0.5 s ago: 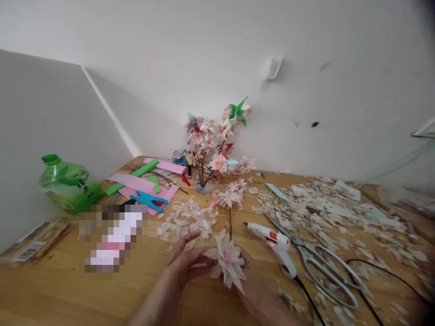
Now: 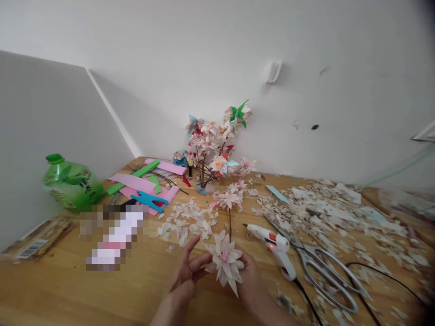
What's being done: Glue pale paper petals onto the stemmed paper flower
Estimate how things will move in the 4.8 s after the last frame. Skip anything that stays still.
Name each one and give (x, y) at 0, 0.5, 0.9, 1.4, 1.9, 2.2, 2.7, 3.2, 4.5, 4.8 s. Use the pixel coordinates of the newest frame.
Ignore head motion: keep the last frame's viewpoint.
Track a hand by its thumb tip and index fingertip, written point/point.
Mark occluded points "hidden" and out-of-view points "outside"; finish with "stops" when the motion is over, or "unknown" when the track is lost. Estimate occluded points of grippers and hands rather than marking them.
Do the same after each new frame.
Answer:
pale paper flower with pink center: (225, 258) (226, 257) (226, 256) (225, 256) (224, 257) (223, 257) (218, 259) (227, 258) (197, 261) (208, 268)
left hand: (195, 288)/(200, 239) (198, 293)/(202, 238) (199, 297)/(204, 238) (208, 292)/(205, 236) (204, 290)/(201, 236) (203, 291)/(199, 236) (205, 279)/(195, 235) (206, 260)/(200, 233) (199, 241)/(186, 230) (208, 247)/(193, 234)
right hand: (215, 262)/(219, 261) (216, 260)/(219, 260) (216, 261)/(220, 258) (218, 260)/(220, 260) (218, 259)/(218, 259) (219, 260)/(218, 260) (216, 261)/(216, 267) (233, 266)/(227, 268) (293, 264)/(283, 271) (318, 268)/(311, 253)

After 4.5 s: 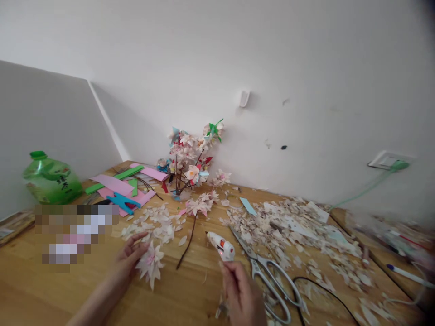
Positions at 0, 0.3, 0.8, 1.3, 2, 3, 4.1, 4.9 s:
pale paper flower with pink center: (151, 262) (158, 269) stops
pale paper petal: hidden hidden hidden hidden hidden (150, 233) (149, 245) (151, 228)
left hand: (151, 241)/(147, 231) (157, 247)/(150, 236) (117, 205)/(118, 198) (139, 215)/(138, 203) (145, 223)/(148, 211) (145, 227)/(146, 219) (149, 241)/(158, 230) (152, 229)/(154, 224)
right hand: (226, 267)/(221, 274) (253, 275)/(256, 262) (232, 280)/(240, 271) (191, 246)/(182, 236) (178, 239)/(180, 226) (142, 245)/(161, 216) (144, 251)/(160, 208) (212, 253)/(218, 250)

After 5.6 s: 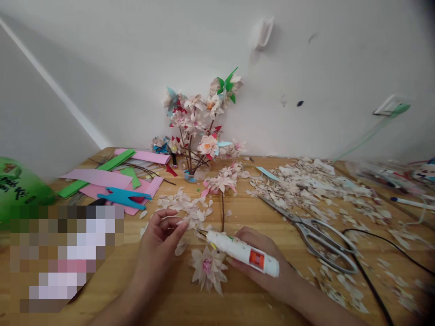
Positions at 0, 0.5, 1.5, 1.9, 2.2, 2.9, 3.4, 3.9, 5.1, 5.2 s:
pale paper flower with pink center: (207, 267) (207, 267) (207, 267) (207, 267) (207, 267) (207, 267) (207, 267) (206, 267) (228, 267) (227, 271)
white hot glue gun: (245, 254) (245, 253) (246, 251) (247, 249) (246, 254) (276, 207) (267, 206) stops
pale paper petal: (186, 220) (189, 225) (191, 226) (192, 224) (193, 227) (180, 216) (178, 215) (177, 216) (181, 226) (186, 231)
left hand: (190, 220)/(175, 213) (188, 223)/(176, 215) (190, 225)/(177, 215) (189, 225)/(176, 215) (192, 227)/(180, 217) (182, 216)/(170, 210) (180, 216)/(169, 209) (181, 217)/(170, 209) (181, 225)/(172, 211) (185, 231)/(178, 215)
right hand: (230, 259)/(237, 259) (232, 258)/(245, 263) (230, 257)/(247, 263) (232, 256)/(249, 261) (231, 259)/(244, 261) (264, 214)/(263, 211) (270, 211)/(290, 185) (220, 264)/(194, 231) (244, 253)/(232, 263) (243, 257)/(229, 267)

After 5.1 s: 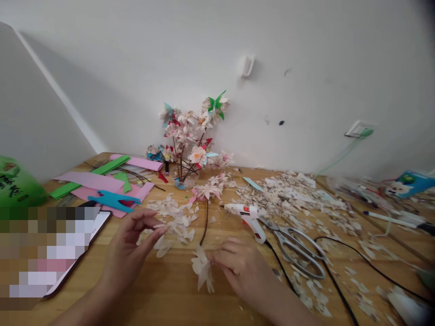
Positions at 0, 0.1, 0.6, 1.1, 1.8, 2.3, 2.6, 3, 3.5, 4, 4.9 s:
pale paper flower with pink center: (203, 267) (202, 271) (218, 270) (208, 272) (204, 278) (207, 284) (207, 283) (206, 281) (210, 294) (210, 293) (209, 278)
pale paper petal: (162, 226) (167, 231) (182, 242) (179, 238) (185, 247) (196, 263) (200, 263) hidden hidden hidden hidden
left hand: (163, 226)/(156, 213) (166, 231)/(160, 216) (176, 244)/(173, 222) (175, 240)/(172, 219) (171, 254)/(178, 246) (177, 284)/(198, 277) (177, 285)/(204, 277) (172, 277)/(197, 270) (184, 288)/(206, 283) (169, 301)/(211, 281) (171, 295)/(195, 248)
right hand: (219, 254)/(208, 264) (218, 259)/(205, 267) (218, 257)/(213, 261) (210, 262)/(209, 264) (216, 258)/(210, 267) (220, 263)/(209, 272) (216, 264)/(209, 272) (221, 266)/(209, 277) (215, 272)/(214, 283) (215, 270)/(214, 280) (214, 257)/(215, 269)

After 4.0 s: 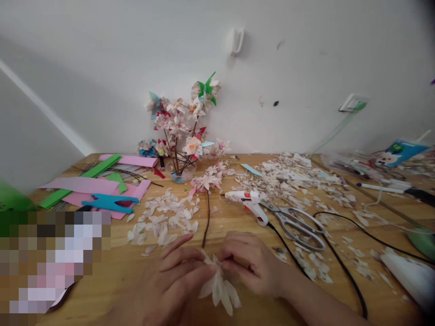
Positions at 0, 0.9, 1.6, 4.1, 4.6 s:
pale paper flower with pink center: (220, 283) (217, 269) (219, 261) stops
left hand: (179, 297)/(219, 273) (181, 290)/(199, 242) (184, 281)/(215, 246) (202, 246)/(188, 231) (201, 245)/(190, 226)
right hand: (222, 261)/(222, 270) (220, 248)/(222, 259) (217, 243)/(221, 251) (221, 254)/(224, 254) (218, 254)/(219, 255)

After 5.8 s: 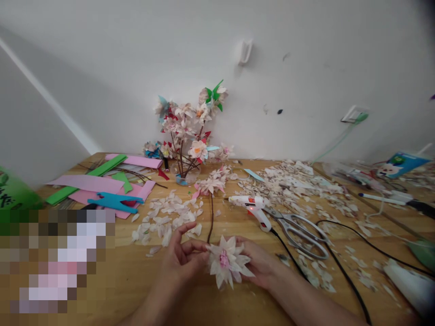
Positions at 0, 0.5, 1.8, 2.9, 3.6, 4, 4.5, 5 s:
pale paper flower with pink center: (228, 261) hidden (215, 260) (216, 240) (209, 253) (200, 260) (189, 250) (176, 239)
left hand: (211, 250)/(195, 224) (202, 251)/(196, 222) (162, 216)/(154, 198) (174, 222)/(172, 208) (192, 253)/(202, 234) (187, 248)/(198, 231) (165, 252)/(190, 224) (164, 196)/(187, 206)

